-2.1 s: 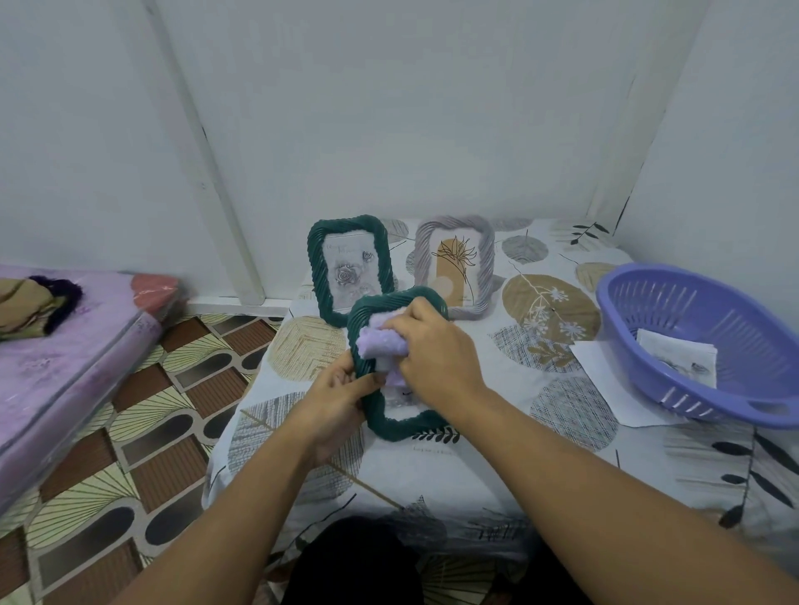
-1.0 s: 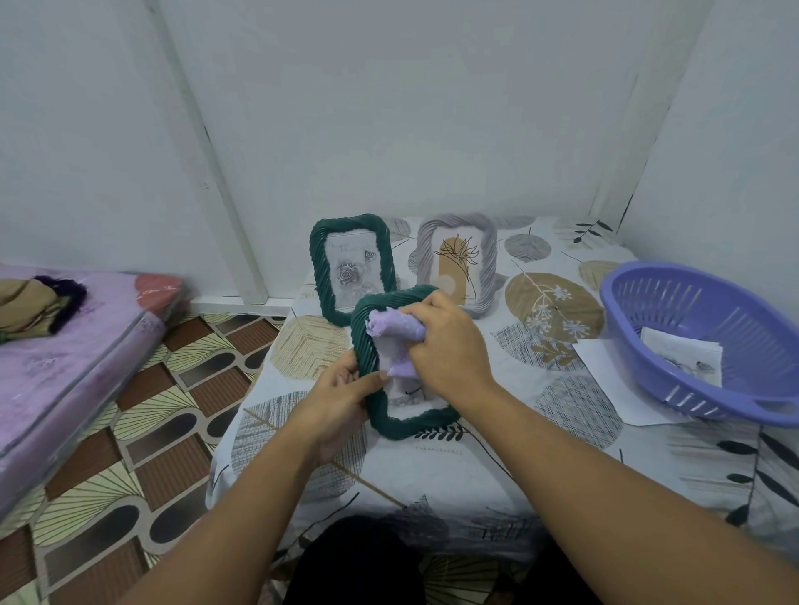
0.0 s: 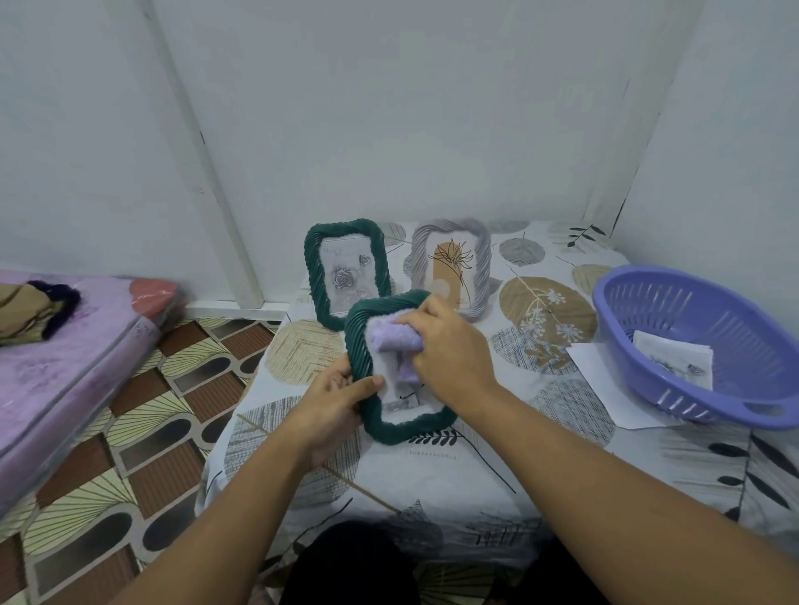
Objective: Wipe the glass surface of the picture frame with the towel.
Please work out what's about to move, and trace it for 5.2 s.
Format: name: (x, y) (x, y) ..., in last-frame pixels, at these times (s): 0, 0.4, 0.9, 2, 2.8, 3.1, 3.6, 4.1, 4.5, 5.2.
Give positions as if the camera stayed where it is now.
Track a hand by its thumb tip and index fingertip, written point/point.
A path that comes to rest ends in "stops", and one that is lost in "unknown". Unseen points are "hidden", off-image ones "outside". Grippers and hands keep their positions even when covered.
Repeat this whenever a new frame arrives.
purple towel: (396, 342) (403, 338) (411, 337) (408, 353) (426, 329) (406, 355) (407, 350) (400, 361) (417, 351) (419, 352)
right hand: (419, 342)/(397, 324) (424, 339)/(403, 319) (436, 340)/(415, 325) (426, 354)/(407, 340) (427, 323)/(429, 339) (428, 358)/(407, 347) (427, 350)/(409, 337) (420, 363)/(401, 345) (437, 355)/(417, 336) (435, 353)/(421, 345)

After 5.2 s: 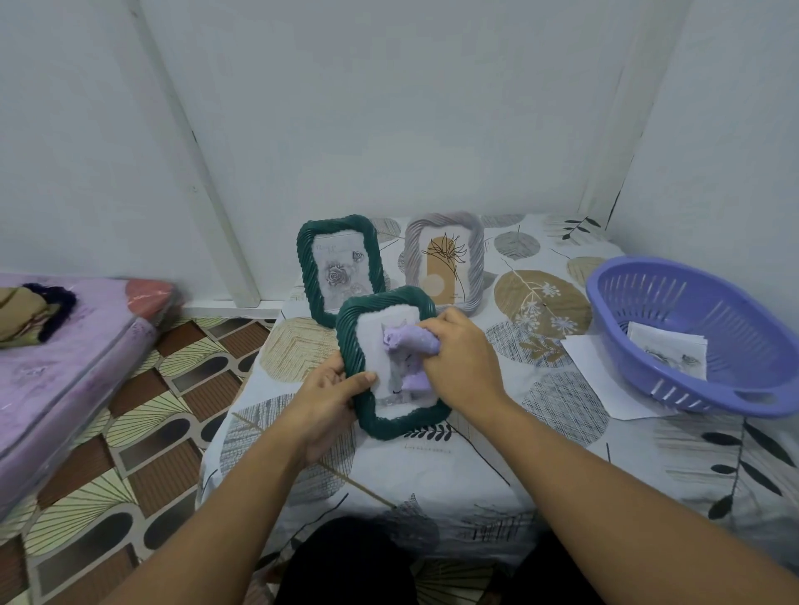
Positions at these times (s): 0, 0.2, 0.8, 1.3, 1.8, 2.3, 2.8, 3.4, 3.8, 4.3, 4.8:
purple towel: (412, 347) (439, 329) (418, 359) (412, 363) (410, 364) (416, 369) (404, 379) (433, 360) (428, 373) (420, 395) (428, 374)
right hand: (428, 348)/(414, 340) (430, 322)/(434, 324) (437, 362)/(420, 346) (429, 363)/(414, 348) (427, 366)/(411, 350) (429, 367)/(418, 360) (420, 381)/(407, 375) (433, 355)/(438, 366) (445, 375)/(428, 369) (432, 405)/(417, 377) (451, 378)/(427, 362)

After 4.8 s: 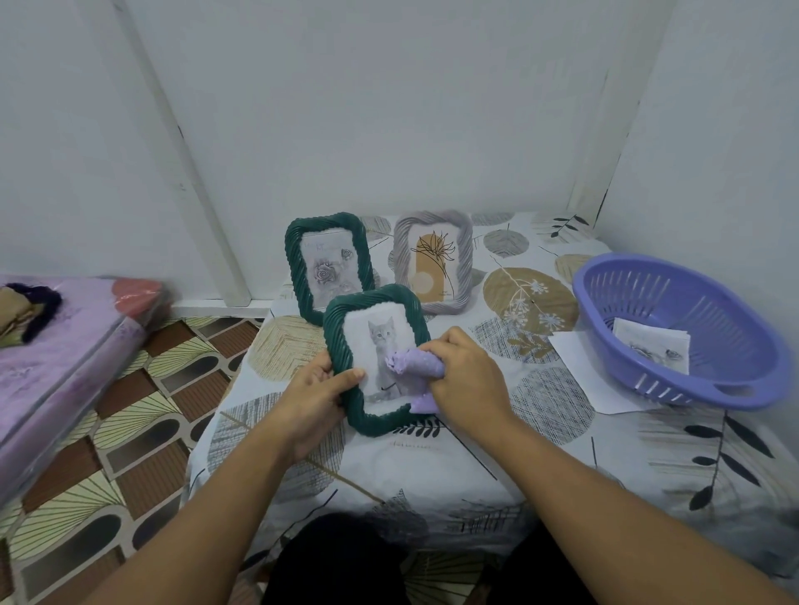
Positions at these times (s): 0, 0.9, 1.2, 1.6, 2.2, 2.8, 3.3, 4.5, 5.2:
green picture frame with cat picture: (381, 359) (382, 358) (381, 359) (381, 360) (382, 359) (384, 360) (383, 359) (353, 353) (342, 335)
purple towel: (416, 371) (411, 381) (393, 391) (402, 384) (388, 392) (435, 339) (418, 376) (455, 359) (448, 385)
left hand: (363, 375)/(366, 347) (362, 376)/(365, 350) (363, 376)/(367, 349) (362, 376)/(367, 348) (363, 376)/(368, 348) (363, 375)/(368, 350) (363, 377)/(368, 349) (330, 364)/(334, 346) (318, 343)/(325, 325)
right hand: (439, 375)/(415, 359) (431, 384)/(413, 370) (407, 402)/(393, 377) (417, 385)/(404, 372) (396, 407)/(390, 382) (420, 331)/(428, 334) (434, 379)/(417, 372) (460, 348)/(462, 340) (427, 316)/(430, 314)

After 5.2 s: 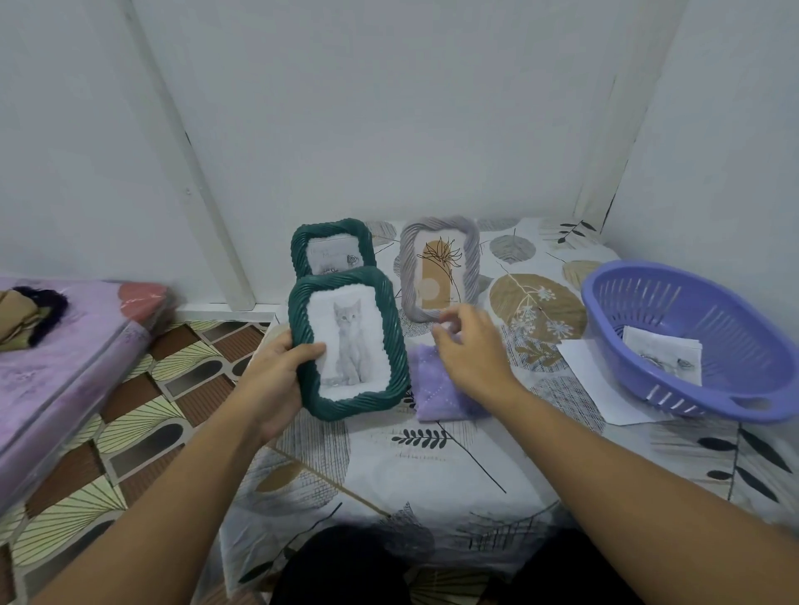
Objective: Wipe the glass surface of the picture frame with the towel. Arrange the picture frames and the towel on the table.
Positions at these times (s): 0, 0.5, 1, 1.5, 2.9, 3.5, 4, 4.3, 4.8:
green picture frame with cat picture: (348, 343) (404, 330) (488, 268) (555, 218) (538, 266) stops
purple towel: (439, 385) (439, 385) (439, 385) (439, 385) (439, 385) (439, 385) (453, 384) (448, 385) (408, 369)
left hand: (324, 351)/(331, 333) (375, 332)/(386, 318) (453, 275)/(456, 268) (532, 228)/(535, 220) (508, 275)/(495, 263) (491, 277)/(488, 274) (432, 355)/(399, 359) (439, 383)/(412, 379) (391, 364)/(381, 359)
right hand: (434, 324)/(437, 322) (464, 283)/(414, 303) (525, 267)/(520, 264) (583, 235)/(575, 229) (567, 261)/(585, 272) (527, 268)/(530, 264) (468, 355)/(489, 351) (466, 375)/(480, 384) (423, 360)/(438, 353)

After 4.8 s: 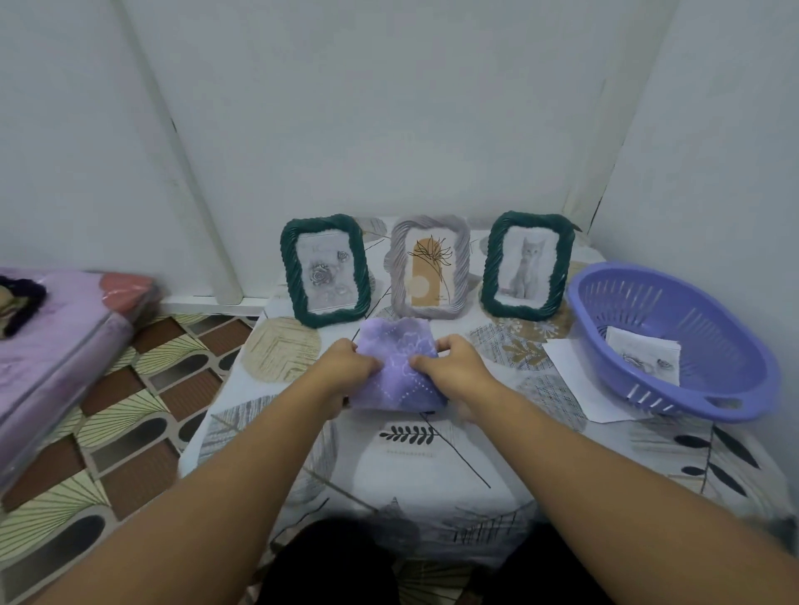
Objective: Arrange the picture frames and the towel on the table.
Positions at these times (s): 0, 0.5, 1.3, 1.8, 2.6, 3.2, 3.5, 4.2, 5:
purple towel: (396, 365) (304, 393) (278, 391) stops
stack of white paper prints: (588, 385) (588, 385) (588, 385) (588, 385) (590, 386) (591, 375) (580, 356) (606, 280) (557, 328)
purple plastic basket: (670, 343) (670, 343) (670, 343) (670, 343) (685, 339) (687, 338) (687, 337) (712, 339) (712, 339)
left hand: (379, 361)/(369, 356) (281, 387)/(263, 384) (382, 345)/(372, 353) (537, 358)/(528, 364) (580, 380)/(576, 378) (568, 377)/(566, 370) (556, 367)/(555, 356) (577, 296)/(576, 301) (536, 306)/(532, 299)
right hand: (411, 357)/(425, 351) (329, 382)/(343, 369) (433, 348)/(440, 342) (608, 360)/(628, 338) (649, 390)/(663, 404) (652, 390)/(667, 404) (649, 390)/(660, 402) (602, 261)/(577, 288) (566, 311)/(560, 305)

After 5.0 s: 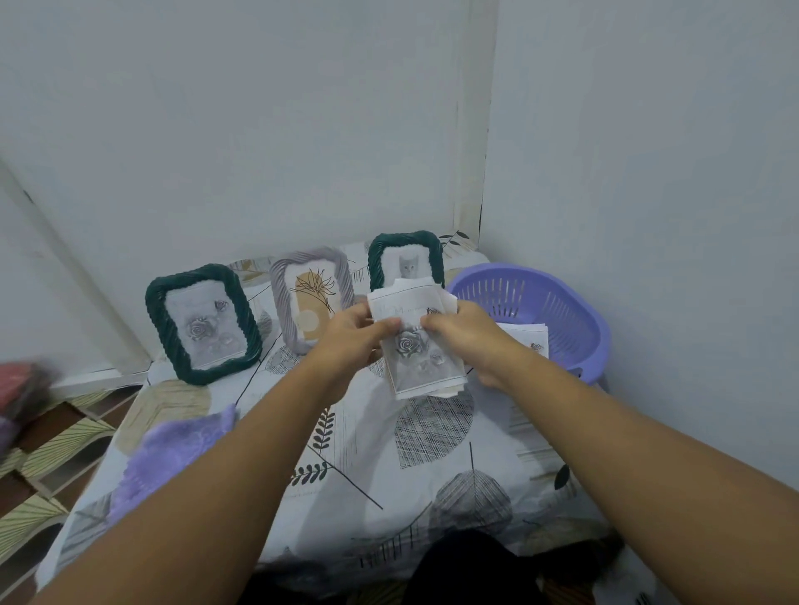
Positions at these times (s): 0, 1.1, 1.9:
stack of white paper prints: (417, 339) (471, 288) (523, 328)
left hand: (398, 322)/(398, 315) (452, 287)/(441, 298) (497, 326)/(500, 321)
right hand: (425, 322)/(419, 317) (489, 283)/(480, 286) (539, 331)/(537, 326)

